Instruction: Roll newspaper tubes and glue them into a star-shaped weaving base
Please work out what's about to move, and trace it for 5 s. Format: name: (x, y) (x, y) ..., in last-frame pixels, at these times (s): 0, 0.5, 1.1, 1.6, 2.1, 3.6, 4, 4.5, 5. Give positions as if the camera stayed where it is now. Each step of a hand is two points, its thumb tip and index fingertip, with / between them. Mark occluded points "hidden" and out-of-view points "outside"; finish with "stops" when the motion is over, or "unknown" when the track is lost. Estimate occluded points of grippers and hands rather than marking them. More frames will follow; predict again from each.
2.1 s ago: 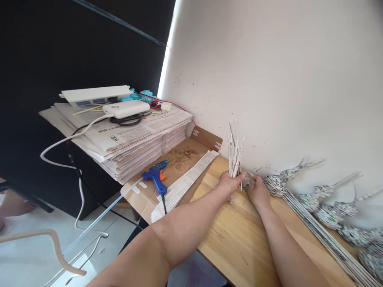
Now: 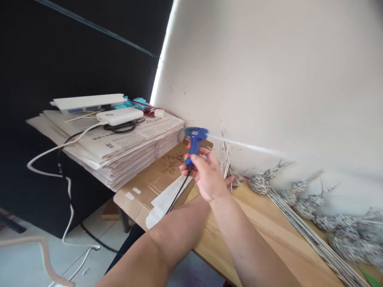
blue hot glue gun: (195, 139) outside (283, 188) (285, 190) (279, 192) (265, 190) (272, 191) (275, 196) (262, 203)
bunch of newspaper tubes: hidden (225, 163) (225, 166) (256, 154) (279, 125) (240, 173) (239, 174) (235, 172) (235, 172)
rolled newspaper tube: hidden hidden hidden hidden hidden (314, 215) (266, 247) stops
right hand: (192, 154)/(198, 151) (375, 179)/(369, 170) (287, 199)/(279, 198) (289, 202)/(281, 203) (283, 199)/(272, 197) (262, 197)/(257, 192) (276, 195)/(260, 191) (270, 200)/(267, 198) (258, 212)/(261, 219)

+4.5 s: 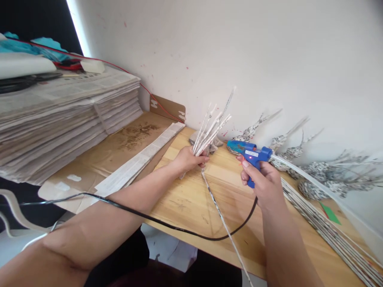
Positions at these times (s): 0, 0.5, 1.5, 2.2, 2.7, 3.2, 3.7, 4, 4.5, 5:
blue hot glue gun: (251, 155) (237, 165) (226, 172) (225, 173) (228, 172) (227, 173) (227, 173) (227, 173) (240, 164) (251, 156)
left hand: (210, 160)/(207, 158) (209, 159)/(206, 158) (208, 159)/(205, 158) (209, 159)/(206, 158) (209, 159)/(205, 157) (208, 159)/(205, 157) (208, 159)/(205, 158) (208, 159)/(205, 158) (208, 159)/(204, 159) (207, 151)/(202, 149)
right hand: (242, 161)/(240, 159) (230, 176)/(234, 182) (222, 179)/(230, 190) (221, 179)/(230, 191) (223, 178)/(230, 189) (223, 179)/(230, 191) (222, 179)/(234, 193) (222, 180)/(237, 194) (234, 167)/(236, 181) (246, 155)/(238, 161)

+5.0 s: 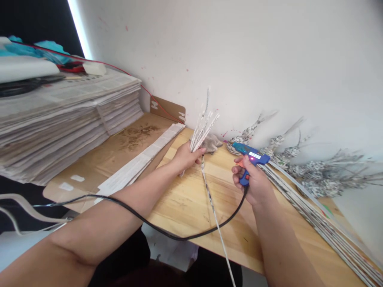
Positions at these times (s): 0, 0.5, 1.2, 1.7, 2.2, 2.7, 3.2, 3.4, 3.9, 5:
blue hot glue gun: (250, 155) (267, 154) (227, 166) (231, 163) (241, 160) (241, 159) (220, 153) (224, 155) (228, 156) (249, 154)
bunch of newspaper tubes: (201, 133) (202, 133) (188, 123) (191, 128) (198, 135) (202, 134) (201, 136) (200, 136) (201, 135) (198, 124)
rolled newspaper tube: (215, 217) (215, 217) (208, 211) (210, 209) (213, 224) stops
left hand: (207, 151)/(202, 150) (206, 152)/(202, 154) (195, 132)/(196, 138) (196, 131)/(202, 138) (203, 137)/(207, 146) (204, 140)/(211, 150) unknown
right hand: (245, 155)/(237, 161) (269, 156)/(254, 162) (224, 163)/(214, 176) (229, 162)/(217, 173) (225, 164)/(225, 164) (223, 164)/(224, 164) (200, 160)/(207, 161) (204, 161)/(210, 162) (208, 163)/(212, 163) (227, 153)/(227, 156)

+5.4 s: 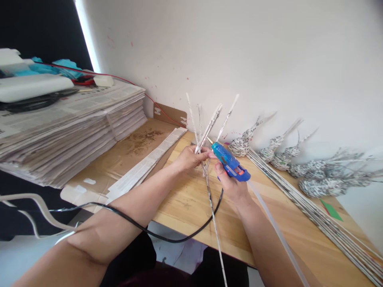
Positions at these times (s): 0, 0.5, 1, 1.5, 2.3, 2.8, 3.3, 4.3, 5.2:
blue hot glue gun: (229, 162) (238, 154) (232, 156) (232, 155) (221, 159) (218, 162) (219, 162) (218, 161) (220, 164)
bunch of newspaper tubes: (207, 132) (200, 127) (202, 130) (203, 131) (205, 131) (205, 132) (202, 133) (143, 103) (217, 159)
rolled newspaper tube: (226, 123) (246, 139) (245, 145) (245, 145) (236, 155) (243, 174) stops
rolled newspaper tube: (193, 121) (169, 128) (172, 131) (174, 131) (174, 130) (174, 130) (175, 138) (164, 167) (164, 167)
rolled newspaper tube: (200, 126) (200, 134) (200, 137) stops
left hand: (215, 154)/(210, 156) (210, 147)/(207, 150) (207, 151)/(205, 154) (207, 152)/(206, 156) (208, 154)/(205, 157) (207, 154)/(204, 157) (207, 155)/(202, 157) (165, 136)/(168, 135) (199, 170)/(202, 171)
right hand: (216, 164)/(211, 157) (225, 156)/(224, 152) (222, 158)/(225, 166) (222, 158)/(225, 165) (214, 163)/(215, 165) (210, 169)/(215, 169) (210, 170)/(216, 169) (210, 169)/(214, 167) (213, 170)/(216, 169)

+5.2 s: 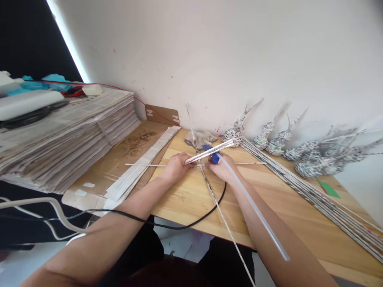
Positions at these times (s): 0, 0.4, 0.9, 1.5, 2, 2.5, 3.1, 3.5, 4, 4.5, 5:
blue hot glue gun: (213, 155) (227, 152) (224, 161) (224, 162) (226, 160) (223, 162) (222, 159) (223, 160) stops
bunch of newspaper tubes: (209, 151) (210, 149) (212, 149) (212, 150) (212, 150) (212, 150) (212, 150) (213, 153) (215, 156) (216, 155) (215, 160)
right hand: (206, 162)/(210, 161) (215, 148)/(217, 156) (217, 158)/(221, 171) (217, 159)/(222, 171) (220, 158)/(223, 171) (221, 154)/(221, 171) (219, 160)/(225, 168) (219, 161)/(225, 168) (219, 161)/(226, 167) (220, 161)/(224, 167) (222, 162)/(225, 167)

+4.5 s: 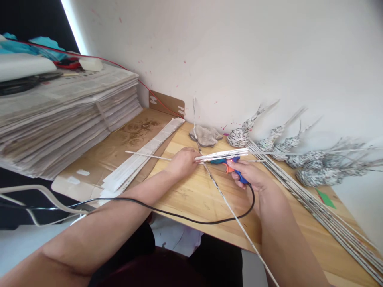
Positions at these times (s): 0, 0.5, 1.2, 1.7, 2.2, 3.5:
blue hot glue gun: (230, 162) (231, 161) (230, 163) (231, 161) (263, 154) outside
bunch of newspaper tubes: (222, 155) (220, 159) (220, 158) (218, 156) (219, 153) (242, 221)
rolled newspaper tube: (161, 158) (157, 167) stops
left hand: (198, 160)/(203, 161) (196, 161)/(203, 160) (198, 161)/(203, 159) (201, 161)/(201, 159) (197, 160)/(207, 155) (210, 207)/(225, 201)
right hand: (227, 161)/(230, 167) (228, 163)/(230, 168) (228, 161)/(230, 166) (227, 160)/(230, 167) (261, 152)/(257, 166) outside

